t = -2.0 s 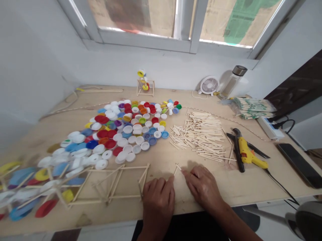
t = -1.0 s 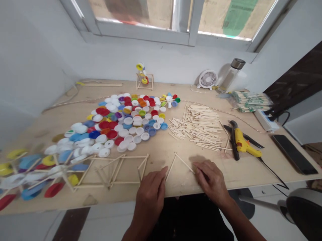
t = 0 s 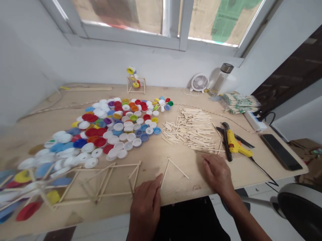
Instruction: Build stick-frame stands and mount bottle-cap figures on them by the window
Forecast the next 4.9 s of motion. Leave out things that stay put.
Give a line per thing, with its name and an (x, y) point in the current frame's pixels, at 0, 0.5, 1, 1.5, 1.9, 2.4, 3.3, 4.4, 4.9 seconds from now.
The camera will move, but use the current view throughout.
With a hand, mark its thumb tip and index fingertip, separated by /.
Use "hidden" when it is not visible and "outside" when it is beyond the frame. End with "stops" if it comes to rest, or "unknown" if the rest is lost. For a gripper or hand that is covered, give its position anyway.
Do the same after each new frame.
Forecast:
short wooden stick: hidden hidden (185, 171) (171, 181) (170, 184) (170, 184) (175, 181) stops
short wooden stick: hidden hidden hidden (204, 157) (204, 157) (204, 157) (202, 168) (207, 151) (206, 151)
left hand: (159, 191)/(162, 176) (159, 191)/(162, 179) (158, 191)/(162, 179) (157, 193)/(163, 183) (157, 193)/(163, 186) (159, 192)/(163, 189) (159, 191)/(163, 189) stops
right hand: (205, 162)/(200, 157) (205, 151)/(205, 155) (194, 169)/(196, 174) (179, 183)/(183, 187) (180, 183)/(182, 187) (179, 183)/(182, 188) (204, 167)/(205, 171) (214, 144)/(212, 143) (240, 148)/(237, 141)

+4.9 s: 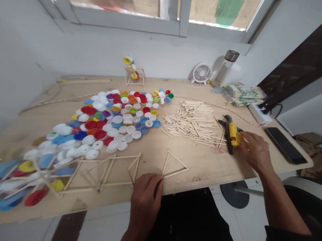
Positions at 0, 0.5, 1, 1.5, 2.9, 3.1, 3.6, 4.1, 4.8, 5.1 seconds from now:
yellow hot glue gun: (234, 135) (234, 135) (234, 134) (235, 134) (214, 175) (213, 176) (208, 180) stops
left hand: (161, 181)/(164, 179) (162, 181)/(164, 178) (161, 182)/(165, 175) (169, 177)/(172, 175) (170, 175)/(173, 175) stops
right hand: (241, 141)/(239, 134) (240, 144)/(236, 133) (238, 144)/(236, 133) (237, 143)/(236, 135) (211, 183)/(215, 185) (211, 184)/(212, 184) (206, 187)/(210, 187) stops

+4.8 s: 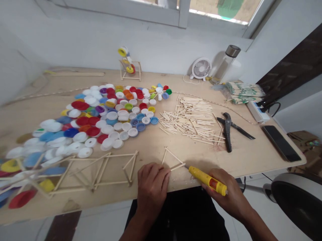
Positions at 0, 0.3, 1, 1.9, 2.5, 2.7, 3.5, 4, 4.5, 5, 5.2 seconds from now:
short wooden stick: (177, 167) (177, 167) (177, 167) (178, 168) (175, 170) (173, 171) (176, 164) (178, 162) stops
yellow hot glue gun: (206, 179) (207, 179) (208, 181) (209, 182) (206, 189) (198, 192) (198, 189) (200, 188) (200, 188) (195, 189) (192, 189)
left hand: (167, 173)/(170, 172) (167, 173)/(170, 172) (167, 174)/(170, 172) (168, 174)/(172, 174) (160, 178)/(165, 172) (154, 182)/(161, 175) (160, 180)/(168, 171) (171, 173)/(170, 175) (166, 171)/(169, 171) stops
right hand: (204, 184)/(209, 185) (205, 184)/(207, 183) (205, 185)/(210, 187) (206, 187)/(212, 189) (200, 195)/(208, 196) (194, 199)/(197, 195) (194, 196)/(196, 191) (196, 195)/(200, 192) (197, 196)/(200, 192) (192, 195)/(192, 189) (189, 195)/(190, 189)

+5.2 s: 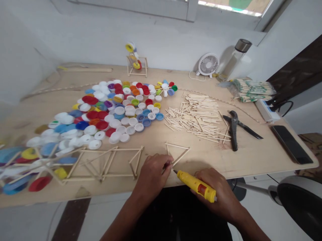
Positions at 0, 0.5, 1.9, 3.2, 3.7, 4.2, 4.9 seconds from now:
yellow hot glue gun: (196, 185) (192, 184) (192, 184) (205, 186) (231, 150) (246, 130) (241, 132)
left hand: (169, 166)/(173, 165) (169, 163)/(173, 164) (168, 160)/(171, 162) (169, 160)/(172, 162) (165, 167)/(170, 163) (162, 175)/(167, 168) (161, 171)/(167, 162)
right hand: (193, 191)/(194, 185) (195, 189)/(197, 189) (190, 189)/(196, 189) (198, 192)/(206, 191) unknown

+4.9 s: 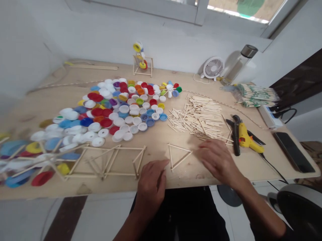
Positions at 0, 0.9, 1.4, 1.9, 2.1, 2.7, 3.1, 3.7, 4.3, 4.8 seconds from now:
short wooden stick: (182, 161) (176, 165) (176, 166) (176, 165) (176, 166) (182, 161) (183, 162) (183, 164) stops
left hand: (163, 172)/(170, 164) (168, 173)/(174, 162) (168, 173)/(174, 162) (169, 173)/(174, 162) (169, 172)/(174, 162) (167, 174)/(173, 163) (167, 169)/(173, 158) (166, 169)/(172, 157) (166, 173)/(173, 160) (165, 174)/(174, 161)
right hand: (204, 158)/(199, 154) (179, 163)/(179, 164) (180, 164)/(178, 164) (179, 163)/(178, 164) (179, 163)/(178, 164) (199, 151)/(194, 149) (198, 155)/(191, 152) (202, 163)/(197, 158) (199, 165)/(196, 160) (199, 165)/(196, 160)

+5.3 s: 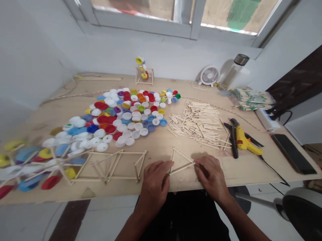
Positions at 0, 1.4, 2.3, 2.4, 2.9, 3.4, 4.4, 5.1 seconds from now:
glued wooden stick triangle frame: (179, 161) (180, 160) (177, 162) (177, 161) (186, 161) (172, 166) (157, 164) (143, 164)
short wooden stick: (182, 169) (187, 167) (180, 170) (181, 170) (185, 169) (169, 172) (154, 167) hidden
left hand: (165, 177)/(173, 164) (183, 187)/(184, 170) (171, 188)/(179, 174) (168, 191)/(176, 177) (157, 201)/(164, 189) (133, 191)/(129, 179) (135, 185)/(133, 176) (134, 192)/(133, 180)
right hand: (198, 167)/(194, 163) (197, 168)/(193, 162) (181, 155)/(183, 157) (180, 154)/(182, 156) (191, 156)/(194, 160) (176, 168)/(180, 170) (156, 166)/(159, 170) (143, 167)/(144, 170)

